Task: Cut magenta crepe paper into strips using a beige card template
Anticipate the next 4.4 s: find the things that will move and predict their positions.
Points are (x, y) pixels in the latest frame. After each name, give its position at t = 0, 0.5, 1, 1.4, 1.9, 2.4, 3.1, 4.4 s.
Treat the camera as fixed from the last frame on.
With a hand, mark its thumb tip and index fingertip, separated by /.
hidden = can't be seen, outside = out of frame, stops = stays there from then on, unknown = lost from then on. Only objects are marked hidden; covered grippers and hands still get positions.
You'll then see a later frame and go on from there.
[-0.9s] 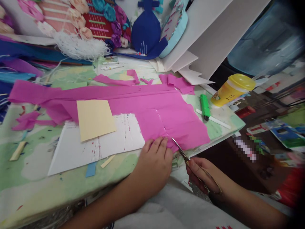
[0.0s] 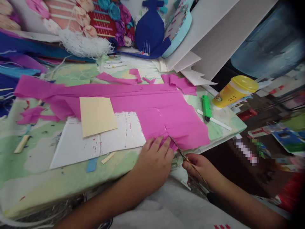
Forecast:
gold-handled scissors: (186, 159) (192, 161) (219, 98) (134, 96) (135, 96) (179, 102) (177, 108) (172, 107)
small cut rectangle of magenta crepe paper: hidden hidden hidden hidden hidden hidden (158, 109) (148, 100)
left hand: (170, 158)/(172, 148) (169, 158)/(171, 149) (170, 161)/(172, 157) (175, 146)/(165, 143) (176, 145)/(163, 124) (163, 165)/(164, 160) (149, 113)/(147, 116) (142, 85)/(141, 81)
right hand: (180, 163)/(185, 167) (187, 164)/(192, 171) (191, 110)/(181, 101) (132, 103)/(138, 97) (133, 100)/(139, 94) (180, 105)/(183, 101) (178, 114)/(181, 109) (174, 113)/(179, 109)

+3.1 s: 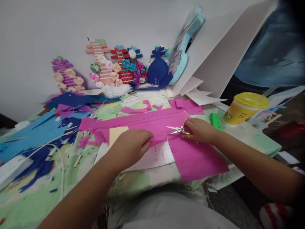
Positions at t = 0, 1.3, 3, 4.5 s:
gold-handled scissors: (182, 130) (177, 129) (170, 128) (164, 131)
small cut rectangle of magenta crepe paper: (158, 135) (158, 123) hidden (155, 124)
left hand: (150, 140)/(150, 141) (151, 112)/(151, 109) unknown
right hand: (183, 136)/(186, 131) (179, 135)/(184, 131) (172, 135)/(179, 131) (164, 139)/(173, 133)

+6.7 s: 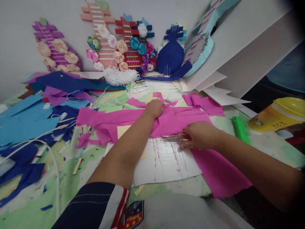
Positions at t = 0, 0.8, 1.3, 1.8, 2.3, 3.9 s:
gold-handled scissors: (180, 136) (176, 137) (211, 142) (214, 109) (196, 132) (228, 92)
small cut rectangle of magenta crepe paper: (167, 122) (166, 122) (168, 120) (168, 101) (164, 137) (205, 104)
left hand: (163, 108)/(162, 104) (163, 106)/(161, 107) (167, 101)/(166, 101) (165, 82)/(174, 91) (152, 118)/(166, 122) (176, 161)/(171, 142)
right hand: (180, 147)/(190, 139) (176, 148)/(187, 141) (206, 152)/(214, 148) (205, 114)/(194, 116) (184, 144)/(186, 137) (220, 96)/(222, 95)

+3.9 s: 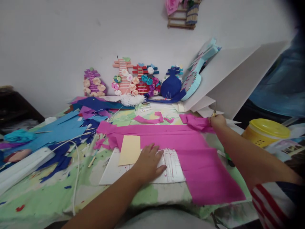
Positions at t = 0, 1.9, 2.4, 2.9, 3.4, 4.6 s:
gold-handled scissors: (214, 113) (190, 164) (180, 169) (182, 169) (193, 164) (197, 163)
beige card template: (130, 149) (128, 163) (143, 158) (143, 160) (145, 164) (143, 165)
left hand: (165, 166)/(163, 151) (130, 154)/(130, 150) (141, 150)/(142, 146) (141, 151)/(142, 148) (144, 155)/(146, 150) (142, 156)/(146, 152)
right hand: (208, 116)/(211, 116) (193, 165)/(191, 160) (189, 170)/(187, 170) (190, 171)/(188, 169) (196, 181)/(192, 161) (210, 163)/(210, 163)

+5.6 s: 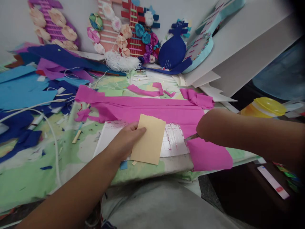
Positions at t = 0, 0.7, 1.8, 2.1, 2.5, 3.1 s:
gold-handled scissors: (193, 137) (211, 137) (191, 149) (191, 148) (193, 148) (199, 148)
right hand: (214, 135)/(214, 140) (216, 142)/(228, 143) (198, 153)/(204, 154) (199, 151)/(204, 153) (199, 154)/(206, 154) (201, 155)/(206, 149)

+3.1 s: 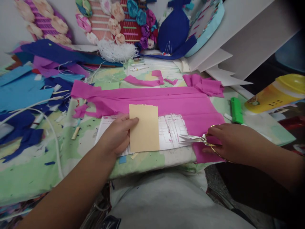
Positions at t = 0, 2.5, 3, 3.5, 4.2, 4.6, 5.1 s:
gold-handled scissors: (203, 139) (204, 132) hidden hidden (203, 136) (202, 135) (212, 125)
beige card template: (144, 128) (145, 131) (146, 137) (146, 134) stops
left hand: (140, 121)/(144, 114) (142, 121)/(145, 116) (147, 124)/(148, 120) (145, 124)/(146, 120) (144, 124)/(146, 119) stops
right hand: (205, 146)/(211, 140) (212, 137)/(218, 136) unknown

